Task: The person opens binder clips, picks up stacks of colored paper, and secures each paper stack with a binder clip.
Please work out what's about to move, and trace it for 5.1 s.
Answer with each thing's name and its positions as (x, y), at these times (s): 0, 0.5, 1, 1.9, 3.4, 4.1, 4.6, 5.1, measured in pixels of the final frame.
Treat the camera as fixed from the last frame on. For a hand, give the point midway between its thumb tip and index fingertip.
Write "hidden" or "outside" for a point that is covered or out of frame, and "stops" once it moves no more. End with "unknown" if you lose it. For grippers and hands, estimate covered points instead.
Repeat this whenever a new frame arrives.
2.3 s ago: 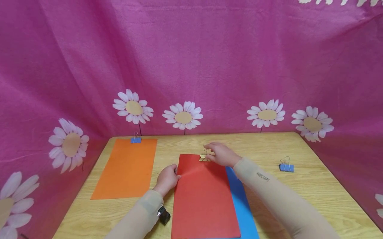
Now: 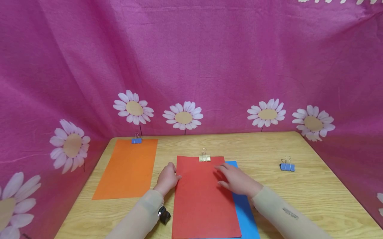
red paper stack: (204, 193) (204, 193) (203, 193) (204, 193) (200, 191) (190, 183) (187, 180) (183, 177)
yellow binder clip: (205, 159) (205, 159) (205, 159) (205, 159) (201, 157) (192, 151) (190, 149) (186, 147)
left hand: (182, 172) (183, 173) (183, 173) (199, 187) (203, 200) (195, 191) (191, 187) (187, 184)
right hand: (218, 173) (226, 177) (228, 182) (231, 186) stops

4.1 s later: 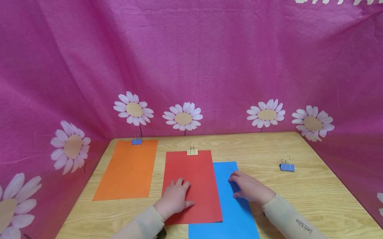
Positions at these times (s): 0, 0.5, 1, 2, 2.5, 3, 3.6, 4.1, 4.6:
red paper stack: (190, 184) (187, 181) (183, 177) (176, 171) (176, 169) stops
yellow binder clip: (192, 152) (190, 150) (186, 147) (181, 143) (181, 142) stops
left hand: (195, 191) (191, 188) (187, 184) (181, 178) (180, 175) stops

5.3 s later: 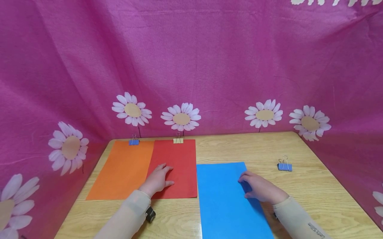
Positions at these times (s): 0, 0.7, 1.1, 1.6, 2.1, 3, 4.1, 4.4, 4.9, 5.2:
right hand: (240, 187) (241, 187) (241, 187) (241, 187) (241, 187) (242, 187) (260, 159) (273, 151) (280, 151) (281, 157)

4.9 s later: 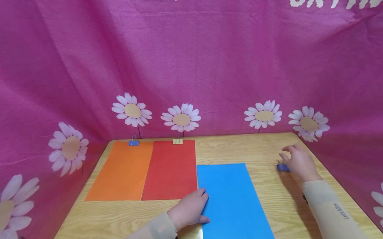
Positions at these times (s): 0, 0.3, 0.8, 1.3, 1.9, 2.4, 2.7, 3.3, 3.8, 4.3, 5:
blue binder clip: (284, 167) (284, 167) (283, 167) (284, 168) (284, 168) (279, 166) (277, 166) stops
right hand: (280, 152) (281, 157) (281, 158) (281, 160) (282, 159) (277, 159) (277, 161) (274, 167) (275, 160) stops

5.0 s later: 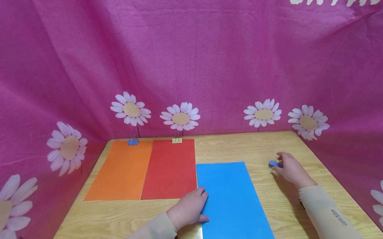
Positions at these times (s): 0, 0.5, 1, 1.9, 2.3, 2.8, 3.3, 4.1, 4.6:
blue binder clip: (275, 164) (275, 163) (270, 163) (260, 168) (256, 170) stops
left hand: (211, 204) (210, 205) (211, 203) (213, 190) (211, 172) (207, 169) stops
right hand: (274, 160) (273, 160) (268, 159) (259, 164) (256, 165) stops

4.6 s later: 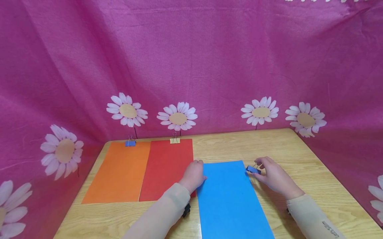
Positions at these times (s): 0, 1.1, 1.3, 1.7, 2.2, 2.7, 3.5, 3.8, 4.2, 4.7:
blue binder clip: (253, 170) (252, 170) (252, 171) (252, 171) (253, 171) (253, 171) (247, 170) (241, 168) (235, 163) (231, 159)
right hand: (253, 166) (252, 166) (252, 166) (253, 167) (253, 167) (253, 167) (247, 165) (242, 163) (237, 160) (231, 156)

